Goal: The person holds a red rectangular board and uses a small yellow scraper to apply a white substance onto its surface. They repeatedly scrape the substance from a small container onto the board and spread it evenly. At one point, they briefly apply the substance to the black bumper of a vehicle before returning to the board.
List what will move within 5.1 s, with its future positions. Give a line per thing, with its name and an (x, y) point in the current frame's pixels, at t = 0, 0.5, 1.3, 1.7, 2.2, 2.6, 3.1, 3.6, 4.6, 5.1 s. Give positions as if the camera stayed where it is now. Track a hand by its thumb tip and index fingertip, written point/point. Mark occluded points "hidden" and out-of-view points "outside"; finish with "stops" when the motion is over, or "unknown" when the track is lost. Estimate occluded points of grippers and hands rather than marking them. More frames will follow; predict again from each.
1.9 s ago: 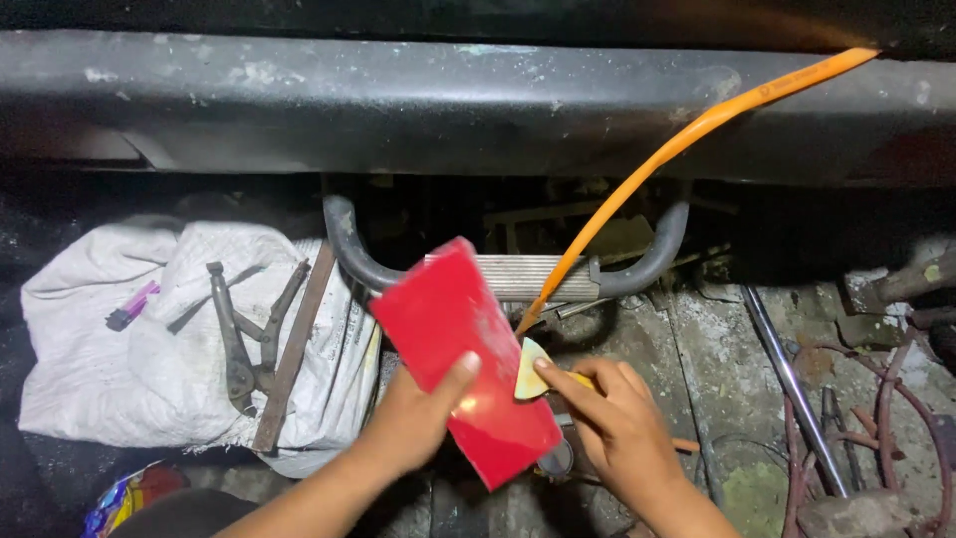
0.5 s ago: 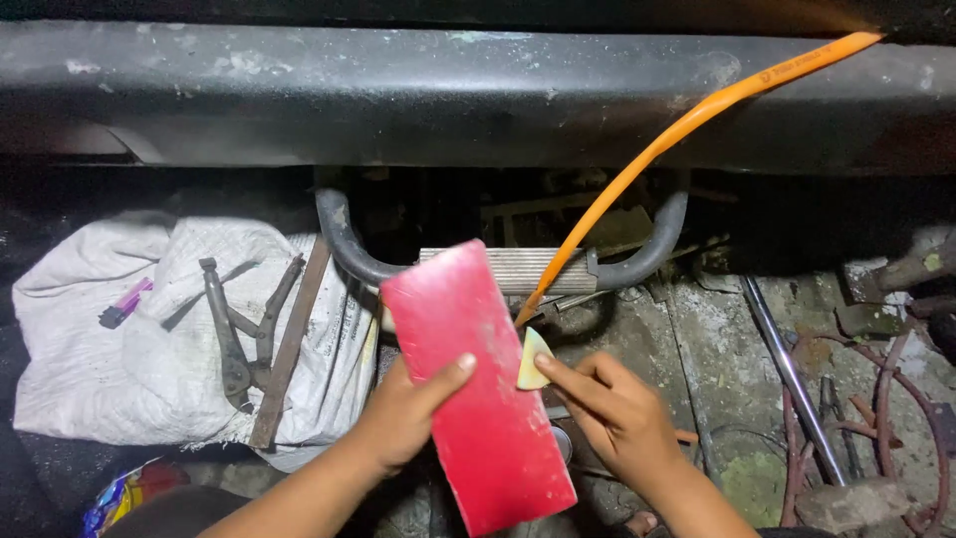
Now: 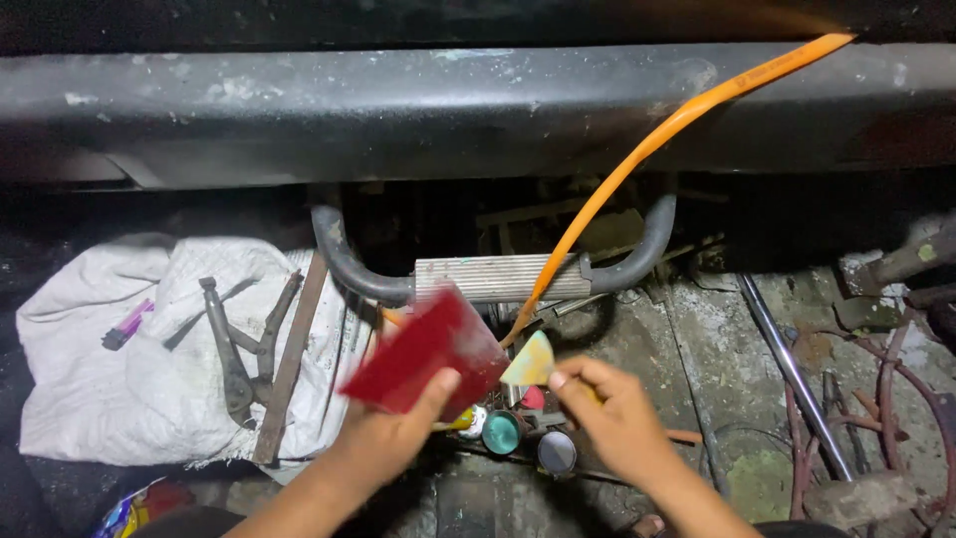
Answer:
red rectangular board: (429, 356) (512, 381) (489, 400) (508, 380) (451, 344) (470, 400) (497, 362) (421, 338) outside (454, 30)
small yellow scraper: (541, 368) (584, 357) (532, 386) (624, 343) (523, 373) (536, 385) (586, 337) (563, 359) (663, 306) (675, 316)
left hand: (459, 375)/(462, 360) (481, 430)/(503, 365) (481, 408)/(503, 362) (463, 424)/(495, 371) (463, 359)/(466, 356) (479, 404)/(494, 351) (492, 397)/(478, 407) (447, 358)/(452, 350) (524, 17)/outside (484, 56)/outside
right hand: (553, 382)/(541, 385) (600, 378)/(581, 383) (537, 385)/(521, 394) (637, 366)/(612, 350) (554, 411)/(523, 371) (538, 388)/(519, 377) (604, 367)/(595, 336) (583, 380)/(570, 353) (680, 321)/(656, 305) (695, 334)/(669, 324)

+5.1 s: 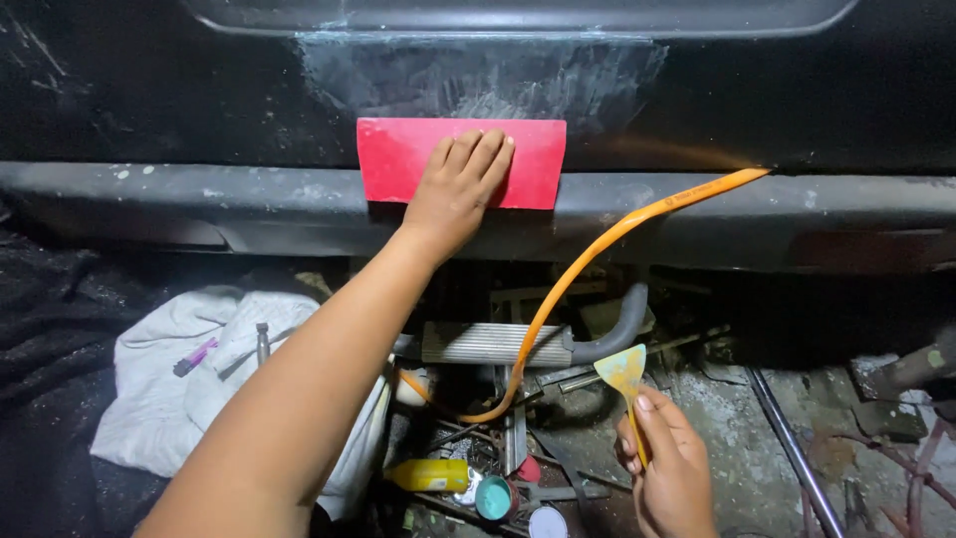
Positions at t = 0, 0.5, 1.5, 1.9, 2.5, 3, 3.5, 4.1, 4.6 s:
red rectangular board: (460, 163) (450, 133) (432, 322) (426, 327) (414, 340) (417, 361) (422, 359) (428, 362) (434, 360)
small yellow scraper: (627, 386) (619, 400) (585, 273) (567, 153) (559, 134) (542, 122) (530, 117) (507, 113) (490, 110)
left hand: (481, 179)/(509, 142) (456, 159)/(497, 113) (429, 318)/(429, 303) (423, 320)/(429, 314) (416, 329)/(424, 322) (419, 358)/(430, 343) (422, 358)/(436, 349) (427, 361)/(442, 352) (436, 358)/(450, 358)
right hand: (642, 402)/(624, 393) (635, 421)/(618, 410) (588, 303)/(591, 268) (584, 185)/(556, 155) (587, 159)/(545, 138) (571, 145)/(527, 125) (555, 141)/(514, 123) (533, 137)/(490, 118) (510, 145)/(476, 110)

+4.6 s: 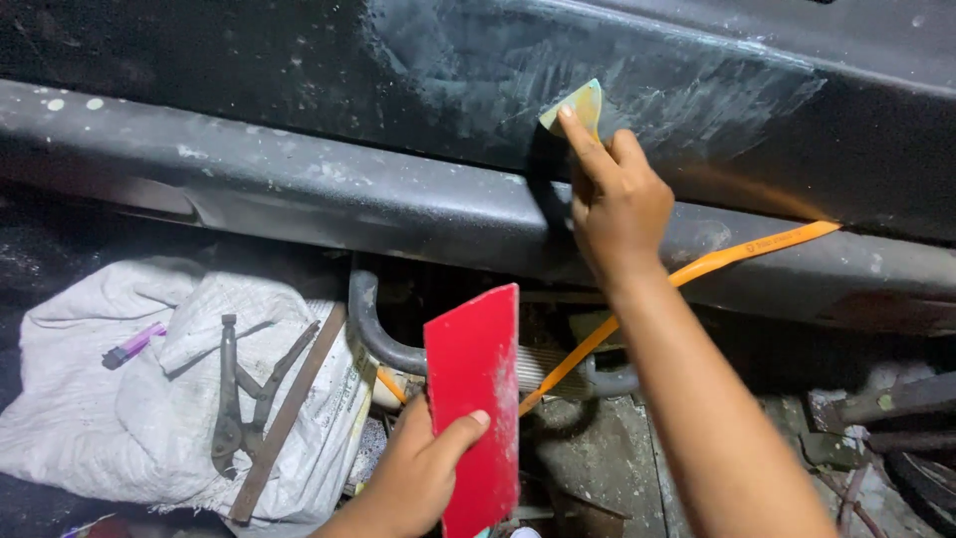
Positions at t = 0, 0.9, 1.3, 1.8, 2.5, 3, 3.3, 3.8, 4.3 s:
red rectangular board: (475, 409) (436, 388) (447, 395) (465, 406) (460, 400) (460, 402) (459, 400) (469, 402) (469, 397)
small yellow scraper: (580, 114) (648, 99) (632, 95) (612, 104) (597, 111) (588, 120) (585, 125) (578, 136) (559, 145)
left hand: (481, 411)/(490, 405) (444, 383)/(455, 377) (456, 389)/(464, 380) (471, 402)/(482, 395) (465, 396)/(477, 392) (467, 394)/(473, 403) (468, 394)/(472, 391) (472, 398)/(484, 384) (476, 391)/(482, 384)
right hand: (589, 159)/(567, 111) (688, 106)/(718, 123) (676, 79)/(704, 90) (681, 114)/(686, 136) (667, 125)/(668, 144) (639, 139)/(643, 157) (645, 152)/(643, 172) (599, 139)/(624, 170) (568, 150)/(579, 193)

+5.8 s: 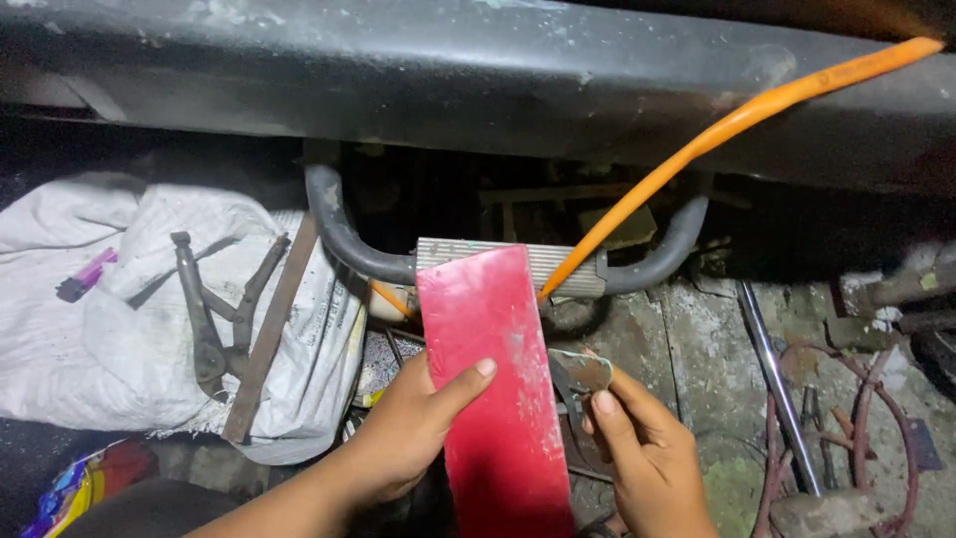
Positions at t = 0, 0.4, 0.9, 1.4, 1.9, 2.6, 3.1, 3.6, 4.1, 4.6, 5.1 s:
red rectangular board: (494, 395) (496, 372) (495, 361) (492, 386) (488, 408) (512, 445) (494, 474) (486, 492) (487, 483) (474, 484) (452, 463)
small yellow scraper: (589, 377) (566, 361) (566, 354) (578, 365) (601, 416) (590, 447) (611, 463) (595, 483) (580, 496) (585, 487) (763, 525)
left hand: (489, 363)/(506, 360) (491, 344)/(513, 335) (489, 335)/(511, 318) (485, 372)/(508, 352) (491, 415)/(506, 408) (518, 465)/(527, 457) (493, 442)/(508, 426) (479, 464)/(500, 441) (491, 509)/(505, 488) (482, 509)/(488, 507) (458, 478)/(468, 469)
right hand: (602, 398)/(589, 360) (579, 394)/(573, 349) (579, 390)/(572, 342) (592, 397)/(583, 344) (617, 435)/(591, 424) (604, 463)/(574, 439) (643, 516)/(633, 468) (630, 516)/(607, 479) (593, 517)/(570, 506) (607, 519)/(581, 518) outside/(744, 532)

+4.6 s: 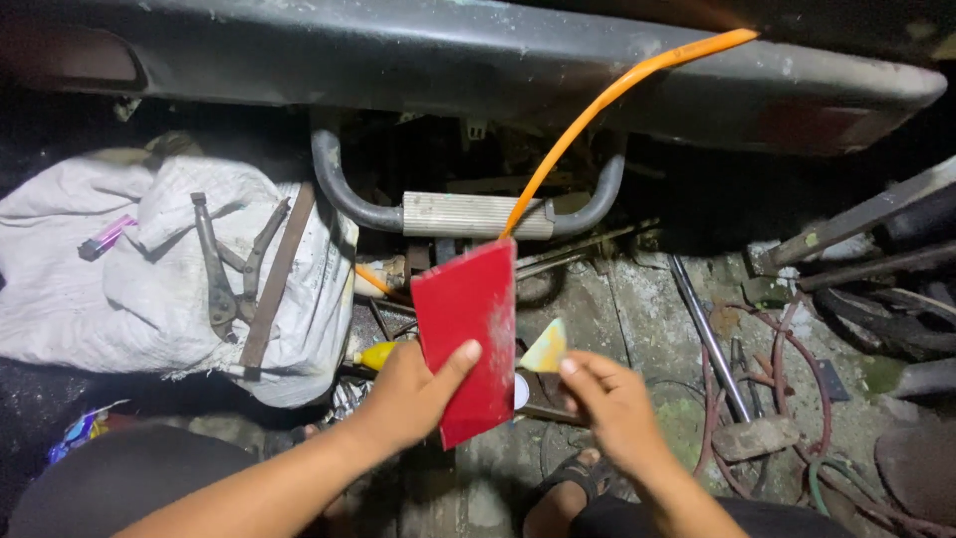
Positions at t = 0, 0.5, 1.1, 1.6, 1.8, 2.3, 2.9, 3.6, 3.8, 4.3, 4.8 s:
red rectangular board: (468, 341) (451, 322) (443, 307) (453, 294) (459, 298) (483, 311) (471, 291) (451, 269) (451, 297) (474, 310) (480, 312)
small yellow scraper: (551, 353) (673, 345) (648, 356) (632, 357) (586, 325) (556, 307) (557, 307) (536, 300) (531, 307) (536, 317) (532, 320)
left hand: (476, 349)/(479, 364) (457, 324)/(462, 334) (450, 308)/(458, 302) (457, 285)/(461, 278) (465, 287)/(465, 287) (482, 285)/(489, 291) (456, 264)/(468, 258) (475, 328)/(472, 288) (481, 321)/(468, 304) (500, 336)/(494, 316) (501, 348)/(493, 310)
right hand: (568, 369)/(550, 379) (685, 362)/(663, 357) (661, 375)/(645, 362) (658, 377)/(642, 360) (608, 341)/(591, 322) (581, 335)/(569, 294) (592, 339)/(558, 296) (549, 308)/(545, 309) (542, 315)/(539, 314) (546, 322)/(542, 325) (543, 325)/(540, 328)

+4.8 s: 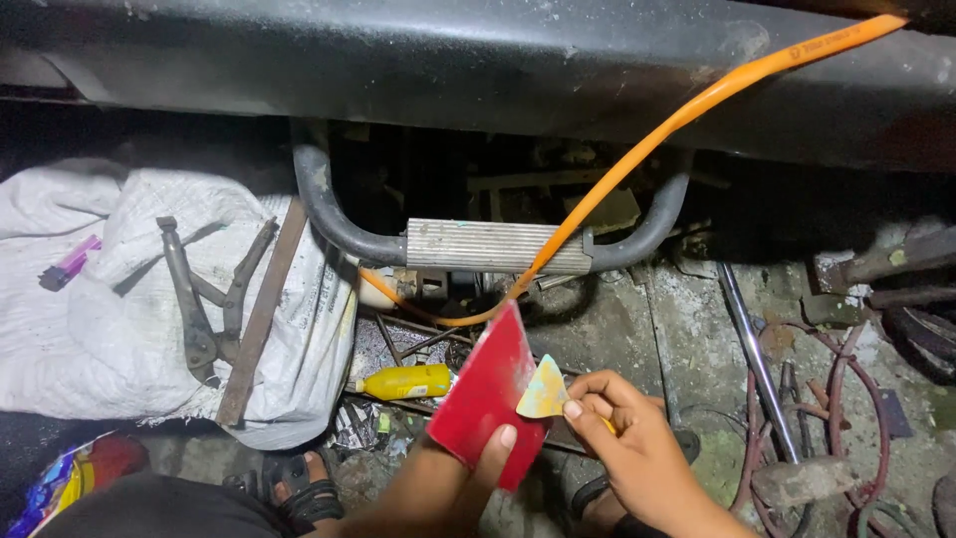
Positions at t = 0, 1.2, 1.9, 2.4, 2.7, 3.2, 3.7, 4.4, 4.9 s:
red rectangular board: (490, 398) (478, 399) (472, 389) (479, 402) (494, 420) (490, 414) (489, 412) (495, 417) (498, 420)
small yellow scraper: (556, 396) (556, 393) (568, 398) (556, 426) (546, 440) (549, 441) (554, 473) (551, 463) (549, 459)
left hand: (514, 456)/(507, 390) (466, 363)/(492, 354) (470, 366)/(492, 370) (471, 369)/(497, 369) (495, 393)/(516, 388) (489, 386)/(515, 384) (485, 383)/(509, 381) (494, 389)/(516, 384) (518, 428)/(516, 396)
right hand: (570, 407)/(566, 406) (590, 420)/(564, 389) (581, 414)/(577, 404) (568, 434)/(570, 427) (553, 448)/(558, 445) (558, 451)/(575, 455) (558, 476)/(573, 482) (555, 489)/(565, 478) (553, 477)/(589, 472)

